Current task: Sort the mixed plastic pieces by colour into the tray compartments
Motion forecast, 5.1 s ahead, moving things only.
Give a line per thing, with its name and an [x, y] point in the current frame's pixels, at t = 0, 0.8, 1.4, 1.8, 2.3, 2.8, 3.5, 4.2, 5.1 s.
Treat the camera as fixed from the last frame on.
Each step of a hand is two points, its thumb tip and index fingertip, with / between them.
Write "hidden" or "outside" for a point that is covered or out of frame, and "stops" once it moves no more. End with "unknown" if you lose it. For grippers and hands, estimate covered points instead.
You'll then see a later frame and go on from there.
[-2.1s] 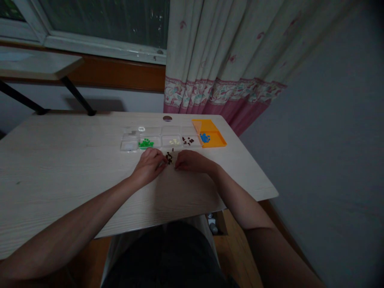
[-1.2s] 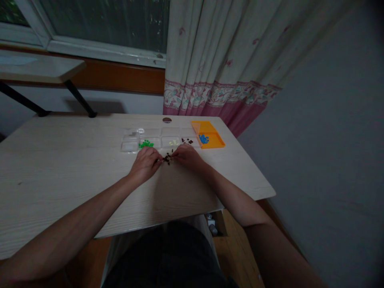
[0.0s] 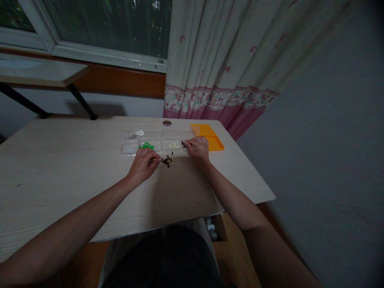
small brown plastic piece: [162, 159] [163, 160] [191, 142] hidden hidden hidden hidden hidden hidden
small brown plastic piece: hidden hidden hidden hidden [165, 161] [163, 159] [183, 142] hidden hidden
left hand: [160, 159]/[159, 160] [160, 159]/[161, 160] [163, 167]/[169, 163] [165, 169]/[168, 167] [164, 164]/[163, 164] [162, 158]/[161, 162] [160, 161]/[165, 158] [161, 163]/[162, 162] [162, 158]/[161, 162]
right hand: [185, 144]/[184, 144] [167, 162]/[163, 161] [192, 141]/[192, 142] [191, 142]/[191, 142] [184, 145]/[182, 145] [165, 161]/[164, 159] [188, 141]/[188, 142] [188, 141]/[188, 143] [165, 162]/[164, 162]

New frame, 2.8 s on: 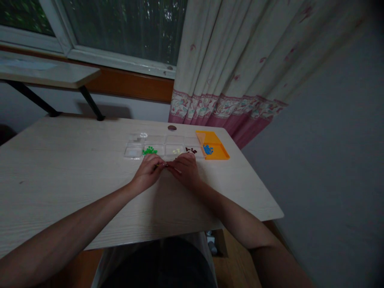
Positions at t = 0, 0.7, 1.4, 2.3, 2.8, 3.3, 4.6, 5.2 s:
small brown plastic piece: [166, 165] [187, 148] hidden hidden hidden hidden hidden hidden
small brown plastic piece: hidden hidden hidden [167, 165] [189, 149] hidden hidden hidden
right hand: [168, 167]/[167, 164] [192, 148]/[192, 148] [192, 147]/[192, 150] [168, 168]/[167, 167] [189, 150]/[189, 151] [195, 148]/[194, 148] [181, 156]/[179, 155] [170, 168]/[168, 166]

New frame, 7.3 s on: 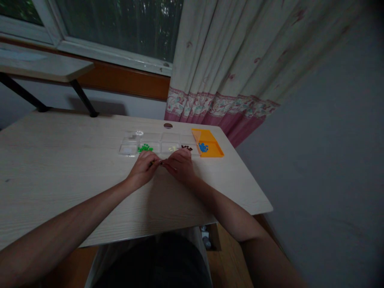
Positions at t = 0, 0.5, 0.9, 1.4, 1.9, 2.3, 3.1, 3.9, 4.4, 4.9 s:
small brown plastic piece: [162, 162] [183, 147] hidden hidden hidden hidden hidden hidden hidden hidden
small brown plastic piece: hidden hidden hidden hidden [164, 166] [164, 162] [191, 146] hidden hidden hidden
left hand: [160, 160]/[159, 165] [160, 162]/[164, 162] [164, 173]/[169, 167] [164, 173]/[168, 171] [163, 167]/[162, 168] [161, 161]/[160, 165] [158, 159]/[159, 162] [156, 170]/[154, 166] [157, 169]/[155, 167] [160, 164]/[158, 165]
right hand: [163, 165]/[163, 163] [183, 149]/[183, 149] [192, 145]/[192, 147] [183, 148]/[183, 149] [172, 163]/[170, 162] [164, 166]/[162, 163] [192, 146]/[192, 146] [192, 145]/[191, 147] [189, 146]/[189, 148] [169, 162]/[167, 161]

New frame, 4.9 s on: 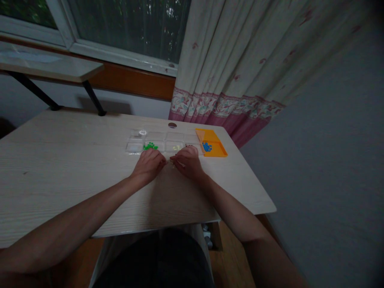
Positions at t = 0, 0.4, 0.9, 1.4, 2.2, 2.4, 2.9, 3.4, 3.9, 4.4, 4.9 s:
small brown plastic piece: hidden [168, 160] [180, 149] [194, 147] hidden hidden hidden hidden hidden hidden hidden
left hand: [165, 162]/[163, 163] [166, 158]/[164, 164] [165, 159]/[167, 161] [159, 154]/[163, 156] [162, 157]/[164, 159] [162, 158]/[164, 160] [164, 161]/[166, 161] stops
right hand: [173, 160]/[172, 159] [169, 164]/[167, 160] [182, 152]/[180, 151] [195, 145]/[195, 146] [173, 161]/[173, 161] [174, 158]/[173, 158] [170, 161]/[168, 161] [169, 163]/[167, 161] [169, 164]/[168, 161] [169, 164]/[169, 162] [178, 156]/[178, 156]

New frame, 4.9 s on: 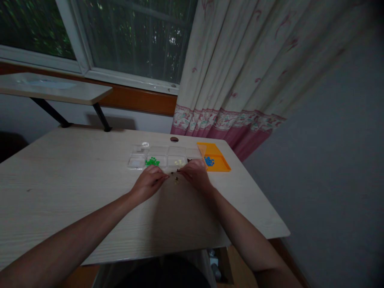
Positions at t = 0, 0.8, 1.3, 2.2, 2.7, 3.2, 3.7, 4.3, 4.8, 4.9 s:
small brown plastic piece: [178, 170] [189, 161] hidden hidden hidden hidden hidden hidden hidden hidden
small brown plastic piece: [177, 179] [177, 179] [177, 179] [188, 161] hidden hidden hidden hidden hidden hidden
small brown plastic piece: [172, 173] [172, 173] [172, 173] [172, 173] [172, 173] [172, 173] [189, 161] hidden hidden hidden
left hand: [166, 178]/[169, 179] [160, 171]/[163, 171] [163, 174]/[165, 175] [163, 176]/[166, 177] [163, 176]/[166, 176] [164, 175]/[165, 176] [163, 174]/[166, 175] [159, 170]/[162, 172] [153, 177]/[151, 179] [153, 178]/[149, 182]
right hand: [180, 172]/[180, 171] [193, 163]/[192, 163] [180, 179]/[178, 178] [193, 162]/[194, 163] [194, 161]/[193, 161] [176, 174]/[174, 172] [192, 161]/[190, 161] [203, 157]/[206, 148] [172, 186]/[169, 184] [171, 186]/[168, 185]

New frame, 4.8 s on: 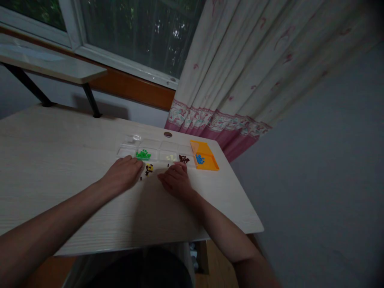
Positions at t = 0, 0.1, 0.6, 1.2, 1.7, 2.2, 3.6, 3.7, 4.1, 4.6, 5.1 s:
small brown plastic piece: [141, 179] [141, 179] hidden hidden [155, 173] [157, 173] [188, 158] hidden hidden hidden hidden
left hand: [143, 169]/[141, 172] [143, 171]/[138, 174] [144, 176]/[139, 179] [146, 174]/[141, 176] [155, 174]/[147, 181] [155, 175]/[150, 182] [148, 174]/[151, 171] [148, 174]/[151, 171] [149, 173]/[150, 171] [153, 169]/[150, 170] [157, 166]/[153, 172]
right hand: [162, 179]/[159, 178] [160, 180]/[158, 178] [164, 173]/[163, 172] [166, 171]/[165, 172] [159, 179]/[156, 172] [160, 176]/[158, 174] [190, 157]/[188, 159] [189, 157]/[187, 159] [188, 158]/[186, 159] [170, 165]/[170, 165] [158, 172]/[158, 168]

